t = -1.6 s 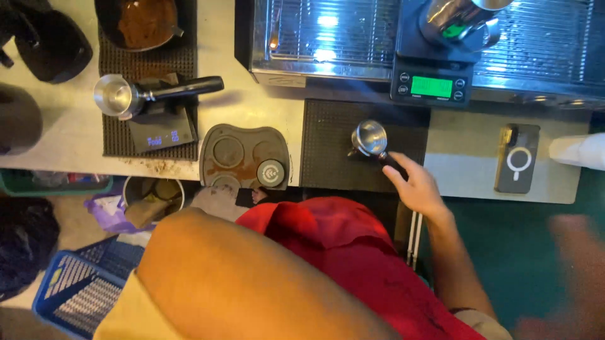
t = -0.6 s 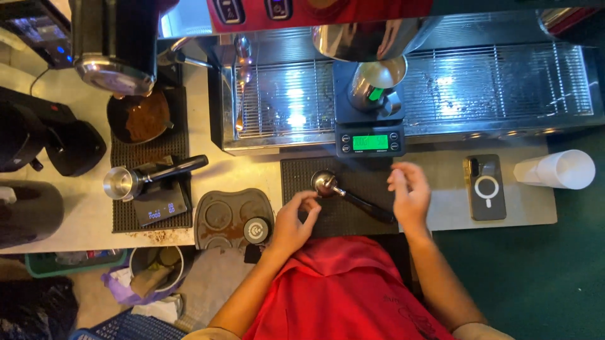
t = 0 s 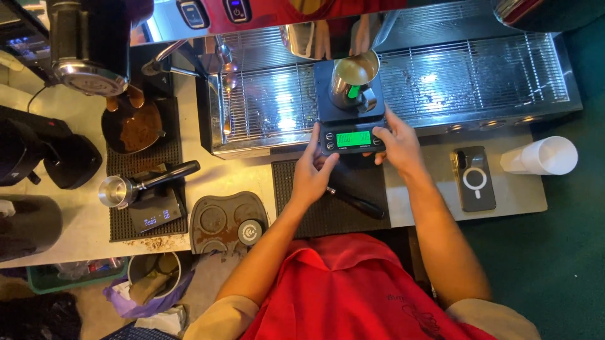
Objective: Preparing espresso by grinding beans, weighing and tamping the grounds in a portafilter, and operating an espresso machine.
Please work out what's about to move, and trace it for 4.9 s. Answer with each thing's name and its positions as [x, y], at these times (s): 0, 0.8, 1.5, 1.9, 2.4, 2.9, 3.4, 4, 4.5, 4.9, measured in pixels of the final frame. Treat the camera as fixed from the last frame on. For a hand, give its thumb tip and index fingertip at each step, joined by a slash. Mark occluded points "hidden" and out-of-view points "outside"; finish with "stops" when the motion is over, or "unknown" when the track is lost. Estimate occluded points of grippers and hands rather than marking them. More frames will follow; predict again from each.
black scale with green display: [351, 115] [370, 122] stops
small steel pitcher: [354, 81] [375, 74] [375, 74] [375, 74] hidden hidden hidden hidden hidden hidden
metal spoon: [159, 135] [159, 135] [159, 135] [159, 135] [159, 135] [148, 140] [152, 133] [155, 111] [153, 132] [119, 132]
left hand: [335, 154]/[314, 123] [348, 162]/[324, 128] [306, 227]/[305, 218] [213, 237]/[212, 234] [97, 212]/[87, 208] [108, 205]/[100, 201] stops
right hand: [376, 128]/[379, 101] [422, 131]/[421, 115] [331, 199]/[334, 184] [252, 207]/[247, 206] [137, 142]/[144, 132] [141, 145]/[144, 140] [146, 136]/[145, 131] [153, 119]/[150, 115] [156, 130]/[150, 129] [121, 129]/[121, 129]

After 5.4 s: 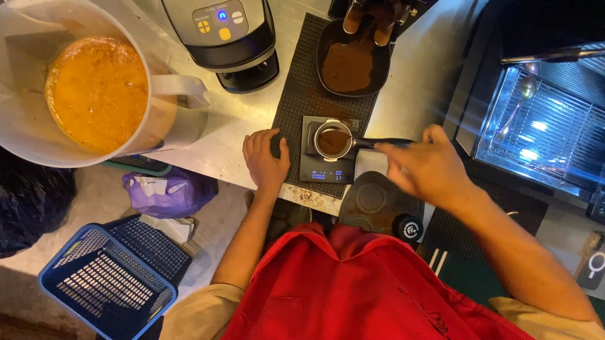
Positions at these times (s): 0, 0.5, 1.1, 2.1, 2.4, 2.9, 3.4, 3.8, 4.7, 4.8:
metal spoon: [361, 144] [388, 60] [373, 87] [361, 142] [397, 105] [376, 82] [375, 87] [369, 139] [364, 83] [366, 81]
right hand: [394, 159]/[382, 150] [401, 80]/[395, 68] [396, 90]/[383, 87] [394, 166]/[379, 151] [445, 143]/[428, 122] [405, 86]/[392, 84] [414, 99]/[399, 92] [415, 166]/[399, 149] [393, 80]/[381, 81] [395, 83]/[382, 80]

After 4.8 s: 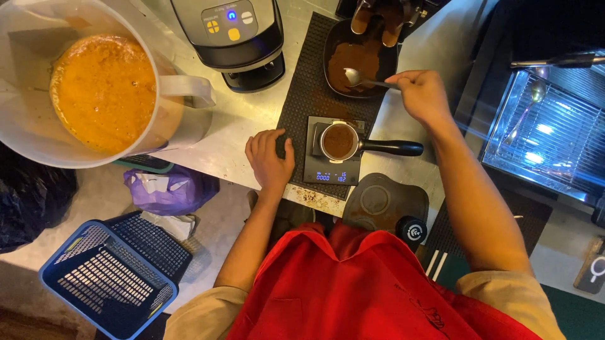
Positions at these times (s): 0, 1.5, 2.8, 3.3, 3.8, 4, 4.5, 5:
steel portafilter with black handle: [364, 144] [364, 144] [364, 144] [397, 172] [355, 252] [352, 253] [360, 252] [362, 250]
metal dosing ring: [338, 142] [338, 142] [338, 142] [372, 154] [358, 229] [371, 242] [376, 221] [393, 196]
left hand: [288, 139]/[283, 133] [289, 140]/[285, 133] [289, 140]/[285, 133] [291, 144]/[284, 134] [366, 251]/[381, 223] [370, 261]/[394, 231] [381, 247]/[405, 217] [403, 253]/[431, 228]
right hand: [402, 84]/[388, 82] [406, 85]/[391, 87] [392, 103]/[400, 104] [402, 175]/[402, 197] [353, 264]/[342, 277] [353, 261]/[341, 272] [362, 263]/[355, 281] [367, 263]/[362, 275]

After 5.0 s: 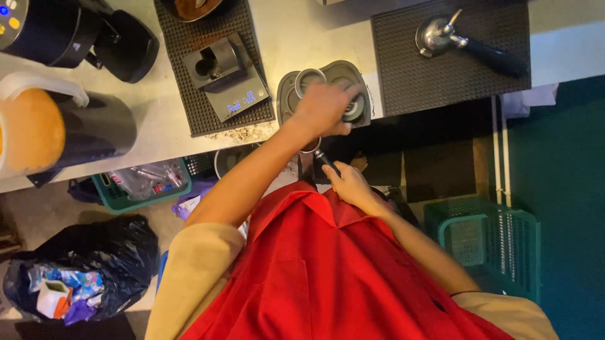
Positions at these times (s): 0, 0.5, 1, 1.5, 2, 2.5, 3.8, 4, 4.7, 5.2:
steel portafilter with black handle: [320, 156] [321, 154] [321, 153] [321, 152] [323, 153] [324, 152] [111, 62] [99, 59] [101, 63] [297, 74]
round black coffee distributor with white logo: [351, 106] [293, 139] [298, 139] [305, 134] [307, 136] [326, 112] [357, 97] stops
left hand: [346, 132]/[359, 90] [294, 160]/[291, 122] [297, 161]/[298, 124] [308, 153]/[306, 145] [308, 156]/[314, 134] [328, 136]/[341, 105] [203, 109]/[192, 105] [198, 106]/[190, 106] [199, 106]/[193, 108] [193, 104]/[189, 100]
right hand: [329, 165]/[333, 179] [329, 165]/[334, 179] [329, 165]/[334, 179] [330, 164]/[335, 177] [330, 164]/[335, 178] [332, 164]/[335, 177] [112, 72]/[123, 82] [93, 66]/[113, 82] [94, 70]/[112, 82] [301, 82]/[306, 98]

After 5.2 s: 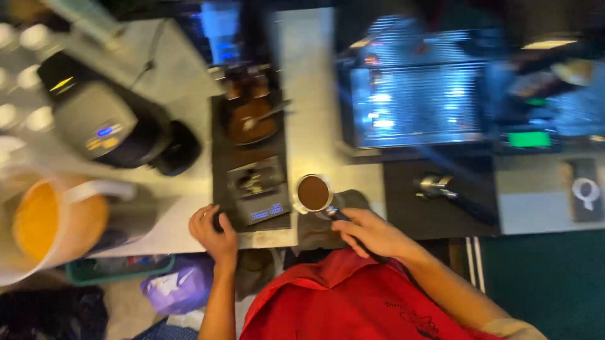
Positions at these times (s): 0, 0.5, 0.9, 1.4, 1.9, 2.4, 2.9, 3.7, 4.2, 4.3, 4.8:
steel portafilter with black handle: [335, 213] [520, 131] [510, 77] [562, 72] [599, 68] outside stops
black scale with green display: [527, 123] [527, 123] [527, 123] [527, 123] [527, 123] [527, 123] [508, 120] [480, 123] stops
small steel pitcher: [553, 83] [553, 83] [553, 83] [553, 83] [553, 83] [553, 83] [514, 86] [489, 88] stops
left hand: [229, 211]/[226, 206] [436, 190]/[423, 170] [420, 189]/[411, 175] [430, 198]/[420, 182] [467, 178]/[461, 164] [516, 160]/[481, 123] [505, 158]/[476, 122] [450, 179]/[434, 158] [450, 208]/[424, 177] [449, 208]/[424, 177] [455, 203]/[423, 176]
right hand: [337, 220]/[339, 233] [519, 154]/[502, 148] [502, 82]/[496, 68] [564, 74]/[529, 88] outside/[579, 103] outside [528, 135]/[516, 136] [539, 160]/[537, 142] [515, 188]/[509, 180] outside/[601, 159] outside

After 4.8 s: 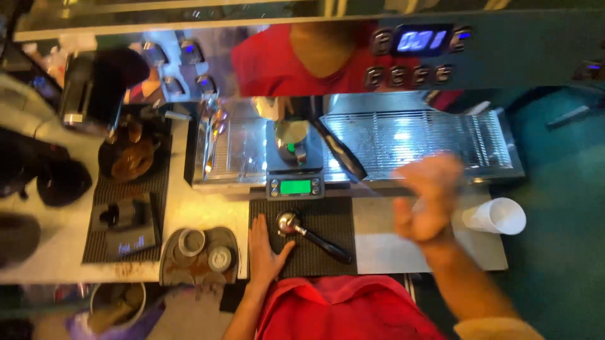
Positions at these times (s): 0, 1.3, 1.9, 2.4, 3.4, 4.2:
steel portafilter with black handle: [306, 233] [155, 255] [120, 203] [119, 210] stops
metal dosing ring: [191, 242] [135, 243] [101, 198] [96, 216] stops
left hand: [293, 242]/[263, 216] [146, 256]/[135, 227] [101, 236]/[90, 203] [97, 241]/[79, 205] [153, 288]/[167, 270] [294, 237]/[285, 214]
right hand: [393, 195]/[394, 174] [156, 269]/[162, 255] [120, 209]/[127, 202] [124, 223]/[124, 211] [210, 243]/[214, 226] [300, 231]/[305, 209]

